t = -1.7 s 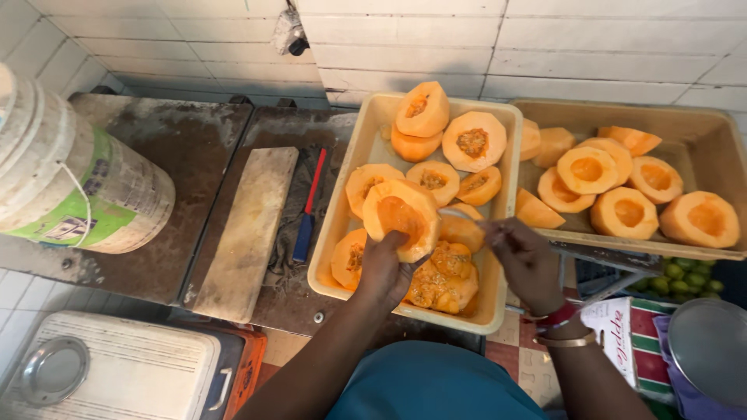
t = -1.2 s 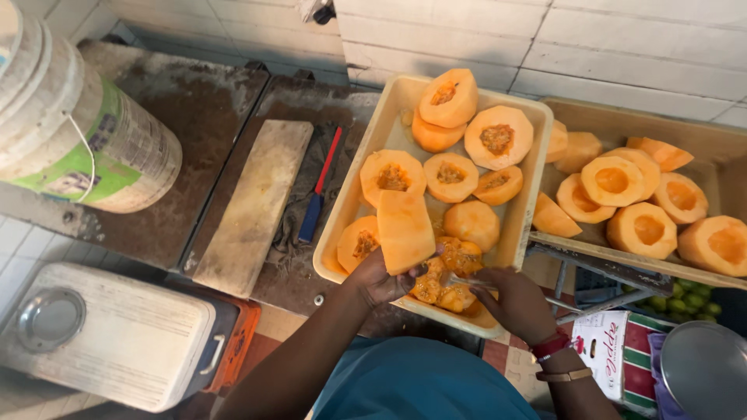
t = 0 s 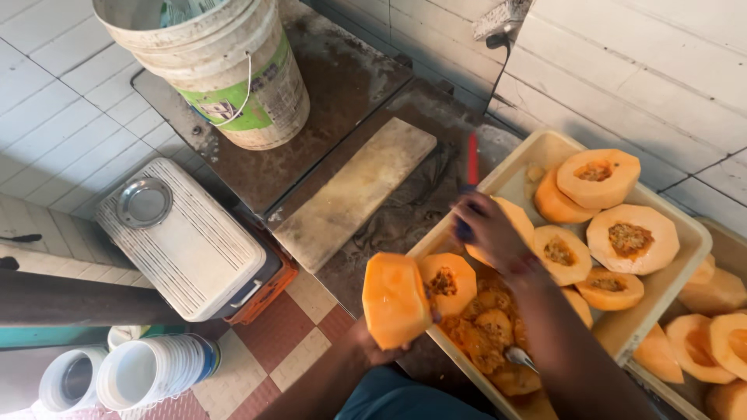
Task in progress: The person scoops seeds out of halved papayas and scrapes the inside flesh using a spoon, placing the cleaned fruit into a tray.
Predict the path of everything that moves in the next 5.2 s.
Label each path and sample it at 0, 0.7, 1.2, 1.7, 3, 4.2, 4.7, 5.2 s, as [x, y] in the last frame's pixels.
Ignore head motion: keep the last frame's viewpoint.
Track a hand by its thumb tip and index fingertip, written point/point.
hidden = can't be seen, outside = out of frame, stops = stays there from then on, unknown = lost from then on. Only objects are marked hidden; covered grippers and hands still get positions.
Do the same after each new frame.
peeled papaya half: [394, 300] [479, 307] [464, 310] [464, 321] [483, 332] [616, 386] [706, 371] [697, 365]
red knife with blue handle: [470, 184] [505, 341] [537, 368] [620, 356] [504, 371] outside outside outside
left hand: [403, 297]/[421, 293] [515, 338]/[518, 349] [506, 339]/[501, 345] [504, 348]/[506, 353] [540, 370]/[534, 381] [598, 389]/[596, 357] [522, 355]/[522, 338] [509, 355]/[507, 350]
right hand: [457, 208]/[454, 213] [564, 412]/[580, 387] outside/[591, 404] [602, 405]/[615, 396] outside outside/[637, 412] [726, 415]/[739, 415] [727, 389]/outside

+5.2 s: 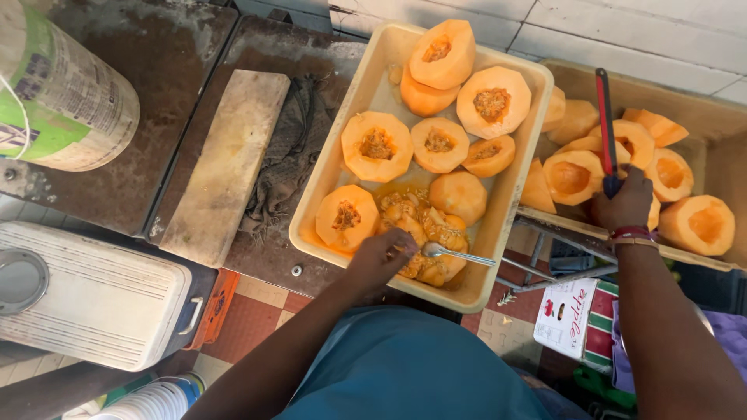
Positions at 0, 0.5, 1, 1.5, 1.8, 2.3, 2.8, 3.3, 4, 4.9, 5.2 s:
peeled papaya half: [458, 196] [458, 196] [458, 196] [461, 199] [458, 192] [467, 200] [467, 213] [417, 220] [424, 234] [405, 233] [395, 232]
metal spoon: [458, 254] [458, 254] [522, 200] [523, 227] [510, 215] [511, 218] [543, 201] [519, 207] [488, 217] [528, 200] [481, 234]
red knife with blue handle: [608, 138] [616, 179] stops
left hand: [411, 251]/[411, 247] [399, 257]/[399, 253] [445, 290]/[449, 275] [465, 170]/[449, 165] [475, 166]/[455, 164] [489, 202]/[466, 188] [467, 193]/[467, 189] [378, 191]/[406, 187] [390, 213]/[413, 205] [357, 216]/[409, 203] [346, 243]/[405, 213]
right hand: [599, 191]/[625, 170] [520, 231]/[512, 217] [517, 216]/[506, 217] [523, 244]/[510, 237] [507, 233]/[496, 226] [516, 205]/[511, 195] [523, 181]/[523, 160] [435, 239]/[435, 215] [474, 220]/[461, 225] [513, 232]/[489, 238] [489, 263]/[497, 243]

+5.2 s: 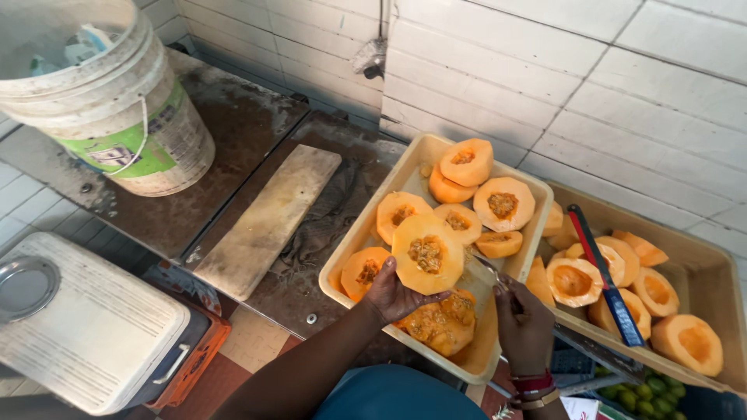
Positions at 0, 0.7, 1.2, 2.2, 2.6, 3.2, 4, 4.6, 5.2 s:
peeled papaya half: [427, 253] [438, 254] [447, 259] [443, 256] [446, 256] [457, 255] [463, 258] [446, 245] [442, 231]
metal spoon: [493, 272] [487, 288] [470, 263] [470, 255] [473, 267] [466, 286] [472, 271] [477, 259] [451, 260]
left hand: [388, 256]/[433, 246] [399, 254]/[439, 243] [414, 256]/[448, 243] [427, 273]/[427, 221] [433, 277]/[431, 226] [450, 287]/[446, 227] [460, 302]/[454, 237] [434, 276]/[426, 212] [433, 255]/[422, 201]
right hand: [499, 291]/[506, 278] [499, 306]/[493, 287] [497, 280]/[472, 256] [478, 272]/[474, 259] [479, 276]/[473, 272] [471, 288]/[461, 295] [466, 298]/[463, 303] [481, 270]/[481, 255] [458, 265]/[447, 257]

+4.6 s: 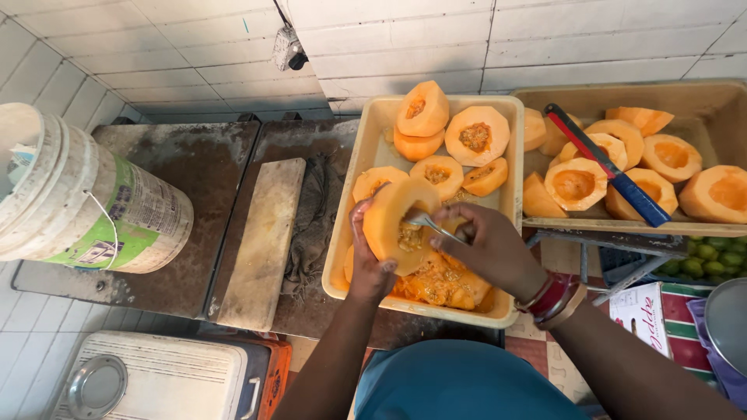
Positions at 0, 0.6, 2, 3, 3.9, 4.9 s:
peeled papaya half: [402, 225] [394, 212] [378, 219] [381, 204] [602, 194] [664, 129]
metal spoon: [435, 228] [421, 233] [405, 240] [450, 237] hidden [619, 203]
left hand: [395, 263]/[373, 199] [391, 241]/[368, 189] [353, 253]/[351, 188] [357, 238]/[348, 180] [451, 267]/[452, 247] [418, 149]/[424, 156]
right hand: [441, 238]/[439, 221] [427, 236]/[417, 231] [442, 256]/[409, 231] [482, 254]/[465, 241] [616, 202]/[611, 200] [617, 219]/[600, 229]

